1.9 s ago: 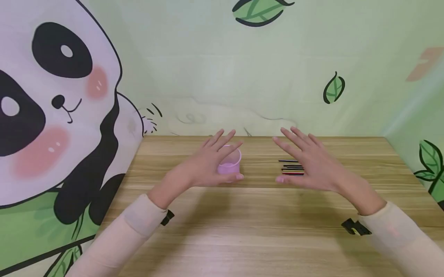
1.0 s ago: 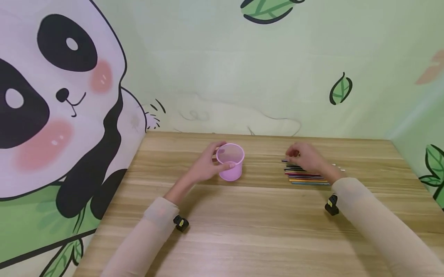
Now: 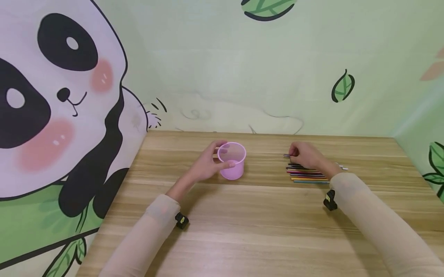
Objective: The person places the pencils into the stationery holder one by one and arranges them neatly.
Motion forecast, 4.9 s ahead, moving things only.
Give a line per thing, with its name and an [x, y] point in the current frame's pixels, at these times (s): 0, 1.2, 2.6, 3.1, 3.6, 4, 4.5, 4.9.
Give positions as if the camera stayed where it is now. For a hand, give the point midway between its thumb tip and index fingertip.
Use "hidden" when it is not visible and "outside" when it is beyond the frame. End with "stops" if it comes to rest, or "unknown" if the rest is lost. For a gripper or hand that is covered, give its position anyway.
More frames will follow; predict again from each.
dark blue striped pencil: [295, 157] [282, 119] [236, 149] [237, 149] [236, 150] [236, 149] [241, 148] [241, 148]
right hand: [283, 155] [279, 108] [235, 135] [235, 136] [235, 137] [235, 136] [241, 137] [264, 147]

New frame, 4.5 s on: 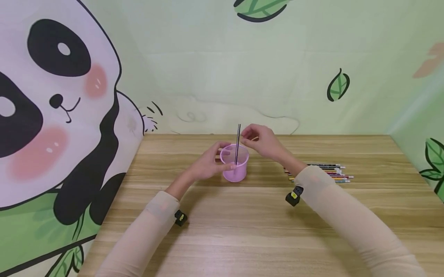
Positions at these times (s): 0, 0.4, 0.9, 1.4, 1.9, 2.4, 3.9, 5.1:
black patterned pencil: [318, 165] [318, 165] [318, 165] [309, 164] [312, 164] [310, 164] [254, 129] [242, 150]
right hand: [238, 139] [261, 148] [279, 159] [279, 161] [279, 161] [279, 159] [255, 112] [240, 132]

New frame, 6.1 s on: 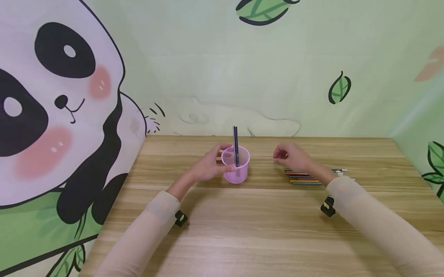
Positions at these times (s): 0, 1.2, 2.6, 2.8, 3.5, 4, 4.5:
black pencil: [333, 170] [313, 170] [286, 145] [277, 140] [251, 132] [242, 144] [238, 152]
right hand: [268, 158] [285, 165] [274, 131] [270, 124] [251, 115] [241, 125] [236, 134]

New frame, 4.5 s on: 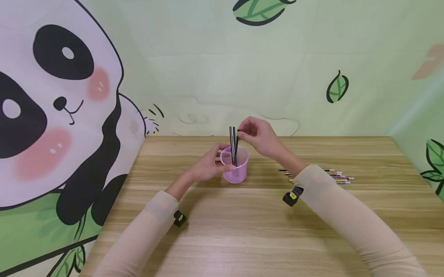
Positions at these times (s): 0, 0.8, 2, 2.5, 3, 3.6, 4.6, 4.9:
black pencil: [307, 170] [307, 170] [303, 171] [302, 170] [298, 163] [282, 146] [248, 135] [243, 147]
right hand: [235, 134] [236, 143] [275, 168] [274, 168] [273, 157] [270, 129] [250, 116] [242, 126]

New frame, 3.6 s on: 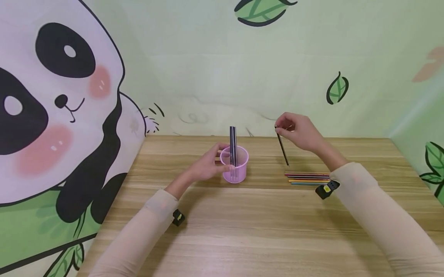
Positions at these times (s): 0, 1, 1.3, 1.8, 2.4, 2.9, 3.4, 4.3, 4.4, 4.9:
black pencil: [282, 146] [249, 135] [243, 147] [241, 153] [237, 152] stops
yellow pencil: [311, 172] [311, 172] [311, 172] [311, 172] [311, 172] [311, 172] [311, 174] [305, 165] [300, 161] [275, 138]
right hand: [270, 129] [250, 116] [242, 126] [238, 135] [253, 152] [276, 164] [282, 169] [279, 156] [277, 151] [267, 123]

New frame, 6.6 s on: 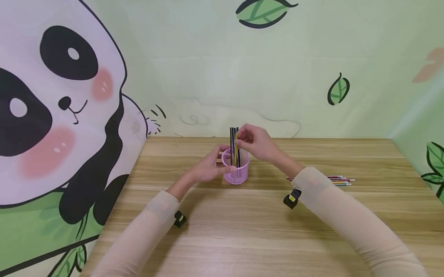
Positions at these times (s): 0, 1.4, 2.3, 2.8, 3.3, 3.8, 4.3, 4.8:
red pencil: [333, 177] [333, 177] [310, 178] [302, 169] [280, 149] [259, 130] [249, 142] [244, 152]
right hand: [233, 141] [279, 169] [279, 173] [277, 159] [271, 128] [260, 107] [246, 120] [241, 130]

